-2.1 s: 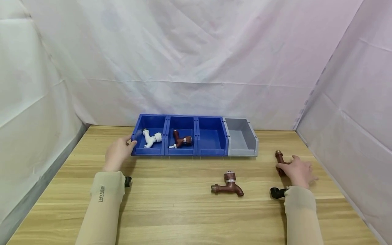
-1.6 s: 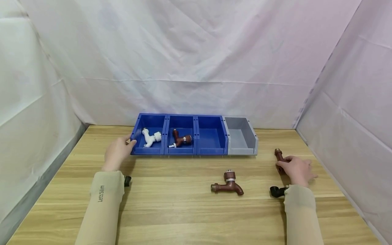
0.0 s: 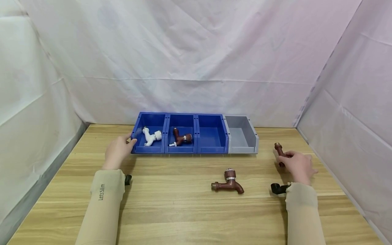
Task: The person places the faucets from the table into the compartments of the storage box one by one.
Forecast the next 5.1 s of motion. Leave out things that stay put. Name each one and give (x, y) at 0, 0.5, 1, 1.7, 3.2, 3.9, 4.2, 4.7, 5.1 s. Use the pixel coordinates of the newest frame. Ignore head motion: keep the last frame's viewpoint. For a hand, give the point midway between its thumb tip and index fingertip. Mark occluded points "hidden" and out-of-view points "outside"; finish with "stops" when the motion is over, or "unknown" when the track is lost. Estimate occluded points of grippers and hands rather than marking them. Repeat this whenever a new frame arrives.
brown faucet with brass tip: (281, 154) (281, 153) (280, 151) (277, 148) (267, 146) (265, 145) (263, 145) (261, 145) (258, 145)
right hand: (282, 157) (282, 155) (281, 151) (276, 149) (266, 147) (264, 147) (263, 146) (261, 146) (258, 146)

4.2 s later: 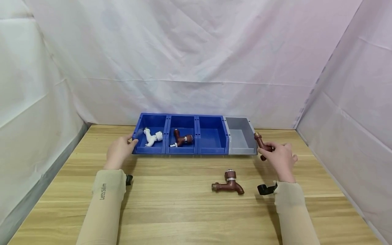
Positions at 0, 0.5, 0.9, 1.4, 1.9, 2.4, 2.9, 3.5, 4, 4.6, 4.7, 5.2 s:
brown faucet with brass tip: (263, 146) (261, 146) (259, 146) (256, 145) (254, 142) (250, 142) (246, 140) (238, 137) (230, 135) (222, 133) (220, 132) (217, 131)
right hand: (263, 147) (261, 147) (258, 147) (256, 146) (254, 143) (250, 143) (246, 142) (238, 139) (230, 136) (221, 134) (219, 134) (216, 133)

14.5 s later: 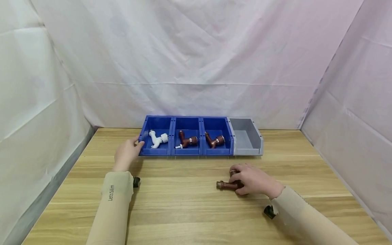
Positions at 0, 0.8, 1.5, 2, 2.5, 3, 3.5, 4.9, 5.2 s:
brown faucet with brass tip: (234, 185) (236, 181) (235, 175) (236, 176) (236, 172) (238, 169) (239, 167) (244, 160) (245, 158)
right hand: (234, 189) (235, 185) (235, 180) (236, 179) (235, 176) (237, 173) (239, 172) (243, 163) (244, 162)

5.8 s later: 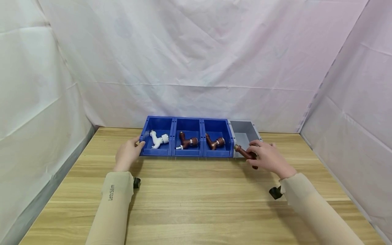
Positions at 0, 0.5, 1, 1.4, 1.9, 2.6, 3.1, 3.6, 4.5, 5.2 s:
brown faucet with brass tip: (248, 154) (249, 150) (249, 145) (250, 141) (251, 139) (248, 137) (246, 137) (245, 137) stops
right hand: (247, 159) (248, 155) (250, 149) (250, 145) (251, 143) (248, 140) (246, 140) stops

